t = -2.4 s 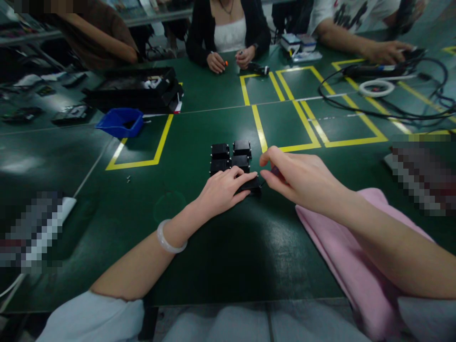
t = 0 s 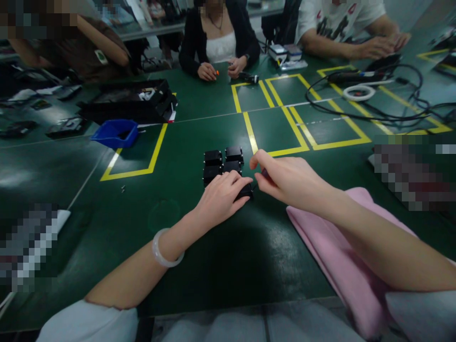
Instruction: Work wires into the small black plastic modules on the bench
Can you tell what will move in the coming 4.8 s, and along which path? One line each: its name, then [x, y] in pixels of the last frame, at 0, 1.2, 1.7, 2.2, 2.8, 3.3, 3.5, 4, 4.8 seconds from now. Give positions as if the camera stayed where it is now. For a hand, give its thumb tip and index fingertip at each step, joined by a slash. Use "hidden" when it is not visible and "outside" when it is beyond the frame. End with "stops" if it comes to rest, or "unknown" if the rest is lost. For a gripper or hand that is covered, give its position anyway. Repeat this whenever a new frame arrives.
small screwdriver with purple-blue handle: [262, 174] [270, 170] [260, 153] [265, 156] [269, 164] [269, 165] [270, 164] [270, 166] [279, 129]
small silver screw: [252, 191] [248, 184] hidden hidden hidden hidden hidden [130, 187] [130, 187]
left hand: [247, 196]/[250, 183] [248, 187]/[244, 184] [148, 173]/[144, 174] [128, 183]/[126, 187] unknown
right hand: [261, 175]/[255, 168] [265, 170]/[263, 168] [258, 151]/[258, 152] [269, 154]/[266, 154] [272, 149]/[271, 159] [273, 147]/[271, 159] [273, 147]/[271, 159] [275, 145]/[272, 158] [293, 99]/[284, 121]

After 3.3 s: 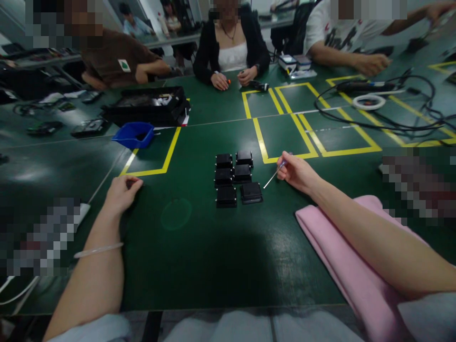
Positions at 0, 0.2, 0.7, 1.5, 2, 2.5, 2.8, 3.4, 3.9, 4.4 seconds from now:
small screwdriver with purple-blue handle: [279, 169] [279, 169] [279, 170] [289, 136] [296, 122] [271, 141] [276, 160] [270, 158] [268, 163] [266, 166]
left hand: [143, 182]/[139, 183] [144, 170]/[139, 165] [260, 197]/[258, 180] [255, 197]/[253, 183] stops
right hand: [283, 152]/[280, 164] [283, 152]/[280, 164] [285, 151]/[282, 163] [304, 108]/[295, 128] [337, 72]/[307, 106] [279, 107]/[276, 135] [271, 143]/[276, 159] [266, 137]/[274, 154] [264, 148]/[270, 162] [260, 152]/[269, 164]

